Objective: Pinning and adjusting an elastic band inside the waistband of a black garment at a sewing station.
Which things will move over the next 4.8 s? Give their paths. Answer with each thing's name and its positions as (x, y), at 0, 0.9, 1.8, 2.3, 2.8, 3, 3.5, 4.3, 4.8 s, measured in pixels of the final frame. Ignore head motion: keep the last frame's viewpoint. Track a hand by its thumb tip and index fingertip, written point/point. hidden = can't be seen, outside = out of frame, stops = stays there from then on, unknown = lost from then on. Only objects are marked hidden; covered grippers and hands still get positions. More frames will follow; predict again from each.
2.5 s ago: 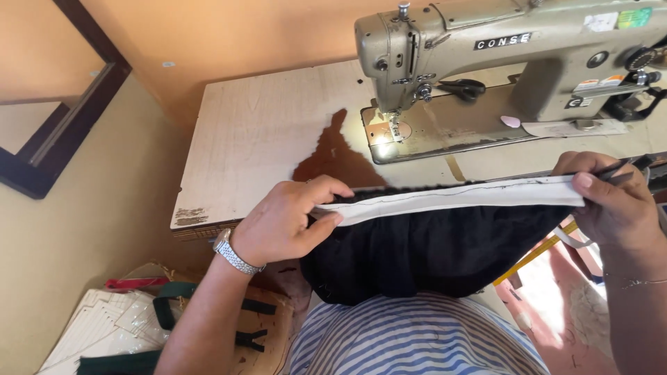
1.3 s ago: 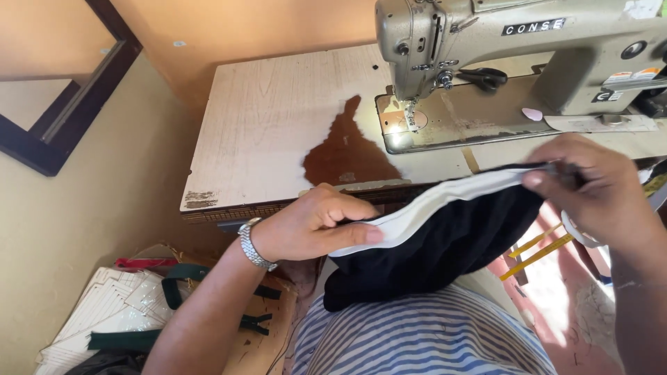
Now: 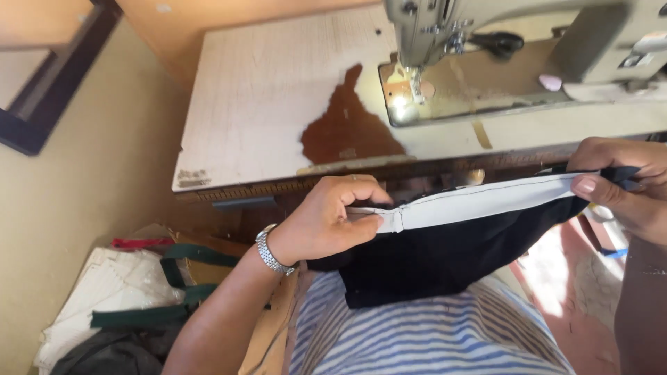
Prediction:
black garment with white elastic waistband: (432, 242) (376, 246) (383, 241) (385, 238) (386, 236) (386, 236) (392, 234) stops
metal thread snips: (615, 177) (453, 257) (458, 260) (455, 260) (463, 273) (470, 258) (451, 262) stops
left hand: (382, 219)/(387, 215) (413, 270)/(429, 260) (422, 258)/(424, 251) (420, 259)/(424, 252) (440, 280)/(433, 260) (429, 276)/(432, 260) (427, 267)/(413, 244) (426, 267)/(414, 249) (429, 270)/(418, 250)
right hand: (575, 179)/(573, 191) (442, 278)/(436, 242) (452, 272)/(449, 244) (447, 278)/(449, 245) (455, 262)/(448, 256) (452, 256)/(456, 246) (447, 269)/(442, 250) (448, 268)/(445, 247) (447, 271)/(444, 254)

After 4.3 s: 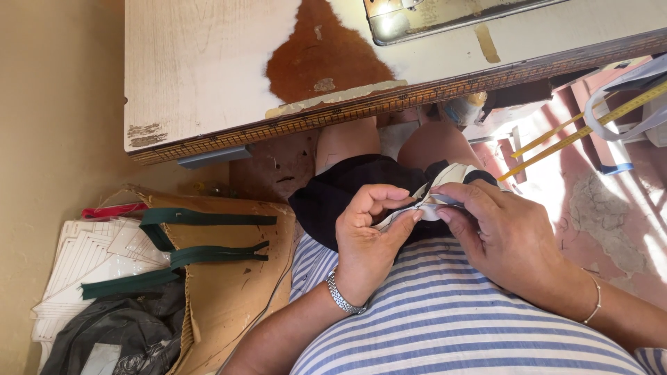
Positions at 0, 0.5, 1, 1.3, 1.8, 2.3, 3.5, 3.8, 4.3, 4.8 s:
black garment with white elastic waistband: (380, 179) (381, 178) (381, 175) (381, 176) (381, 175) (378, 181) (401, 197) (377, 181) (382, 195) (379, 192)
metal thread snips: (448, 202) (449, 206) (452, 202) (451, 201) (451, 199) hidden (504, 172) (472, 211) (472, 208) (446, 262)
left hand: (421, 213)/(407, 194) (425, 217)/(412, 195) (415, 211)/(403, 191) (418, 212)/(403, 190) (421, 213)/(407, 193) (417, 217)/(403, 206) (406, 222)/(394, 211) (422, 230)/(410, 203) (399, 224)/(412, 237) (400, 225)/(418, 235)
right hand: (445, 212)/(442, 188) (444, 214)/(441, 196) (444, 214)/(446, 189) (444, 213)/(446, 190) (445, 213)/(446, 190) (489, 173)/(473, 195) (480, 170)/(477, 158) (441, 207)/(450, 204) (449, 236)/(451, 207) (429, 230)/(426, 219)

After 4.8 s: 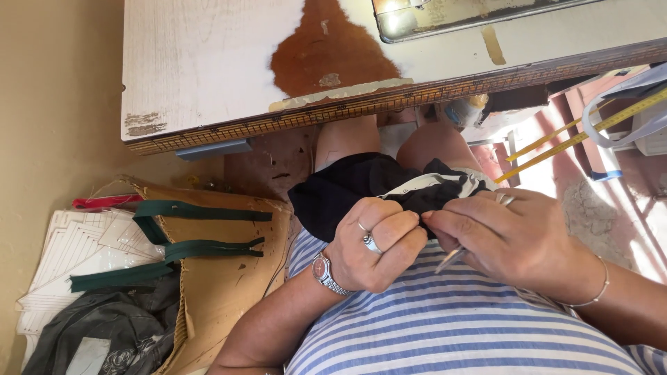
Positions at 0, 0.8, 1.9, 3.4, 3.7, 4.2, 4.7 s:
black garment with white elastic waistband: (386, 187) (398, 181) (384, 179) (403, 208) (409, 208) (429, 209) (430, 208)
metal thread snips: (450, 258) (456, 265) (453, 228) (445, 243) (471, 200) (510, 136) (486, 177)
left hand: (406, 221)/(423, 231) (391, 191)/(396, 207) (401, 208)/(416, 212) (396, 150)/(409, 198) (421, 165)/(411, 182) (441, 187)/(433, 185) (429, 185)/(439, 184)
right hand: (434, 227)/(431, 216) (439, 242)/(444, 245) (453, 203)/(444, 202) (438, 196)/(428, 193) (437, 244)/(432, 226) (473, 141)/(477, 136) (471, 144)/(474, 147)

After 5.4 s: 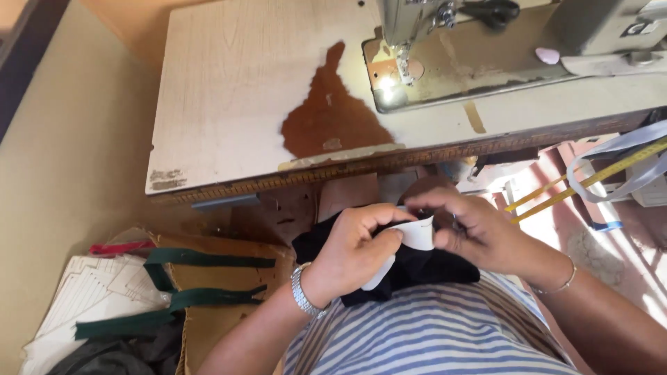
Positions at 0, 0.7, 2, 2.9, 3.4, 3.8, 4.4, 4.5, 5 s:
black garment with white elastic waistband: (412, 260) (409, 264) (407, 260) (410, 251) (415, 260) (405, 263) (395, 269) (405, 258) (411, 259)
metal thread snips: (456, 222) (449, 227) (456, 247) (472, 238) (482, 250) (451, 244) (503, 213) (558, 209) (534, 258)
left hand: (393, 231)/(417, 222) (422, 225)/(415, 199) (403, 237)/(397, 247) (387, 229)/(386, 263) (411, 253)/(395, 252) (386, 246)/(360, 258) (335, 276)/(327, 228) (346, 281)/(338, 216) (396, 259)/(393, 250)
right hand: (430, 225)/(425, 211) (424, 233)/(421, 221) (424, 255)/(427, 249) (437, 258)/(454, 275) (439, 242)/(433, 231) (431, 232)/(426, 237) (469, 218)/(469, 223) (500, 198)/(502, 200) (486, 242)/(494, 234)

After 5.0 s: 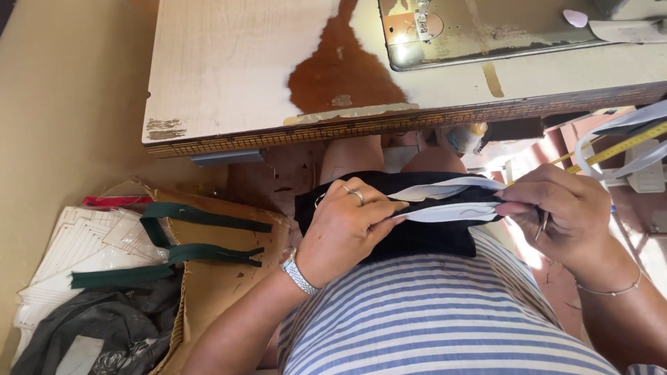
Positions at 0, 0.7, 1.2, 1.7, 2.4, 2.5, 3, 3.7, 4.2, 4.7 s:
black garment with white elastic waistband: (417, 221) (398, 214) (402, 209) (405, 203) (405, 200) (404, 201) (405, 200) (391, 205) (384, 203) (386, 199)
metal thread snips: (542, 223) (497, 237) (465, 251) (480, 255) (482, 249) (482, 251) (480, 245) (489, 268) (439, 272) (468, 238)
left hand: (403, 221)/(400, 211) (367, 220)/(390, 235) (386, 208)/(396, 216) (418, 235)/(418, 211) (415, 221)/(410, 218) (426, 229)/(413, 222) (418, 222)/(420, 218) (411, 251)/(415, 250) (417, 253)/(416, 248) (419, 239)/(419, 242)
right hand: (494, 207)/(504, 199) (462, 206)/(466, 207) (447, 217)/(437, 214) (452, 234)/(453, 226) (452, 230)/(458, 220) (451, 233)/(457, 222) (449, 227)/(456, 216) (443, 247)/(444, 234) (432, 237)/(427, 233) (448, 232)/(438, 232)

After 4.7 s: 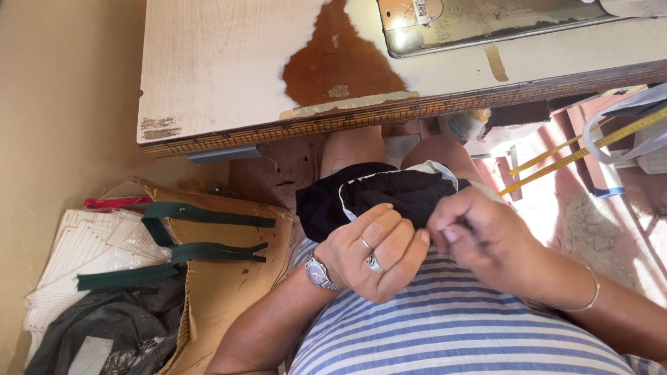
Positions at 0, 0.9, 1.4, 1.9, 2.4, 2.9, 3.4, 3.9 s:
black garment with white elastic waistband: (386, 194) (398, 201) (388, 193) (387, 193) (392, 195) (384, 193) (381, 198) (395, 202)
metal thread snips: (471, 231) (466, 186) (436, 203) (453, 227) (507, 176) (444, 229) (459, 217) (474, 206)
left hand: (420, 235)/(420, 238) (395, 205)/(398, 205) (414, 222)/(407, 208) (414, 222)/(410, 209) (413, 227)/(407, 212) (412, 221)/(409, 208) (398, 226)/(409, 217) (380, 206)/(375, 215)
right hand: (451, 226)/(440, 226) (439, 197)/(452, 175) (436, 214)/(435, 189) (430, 223)/(433, 202) (468, 174)/(460, 178) (429, 199)/(428, 203) (446, 184)/(446, 177) (457, 181)/(452, 190)

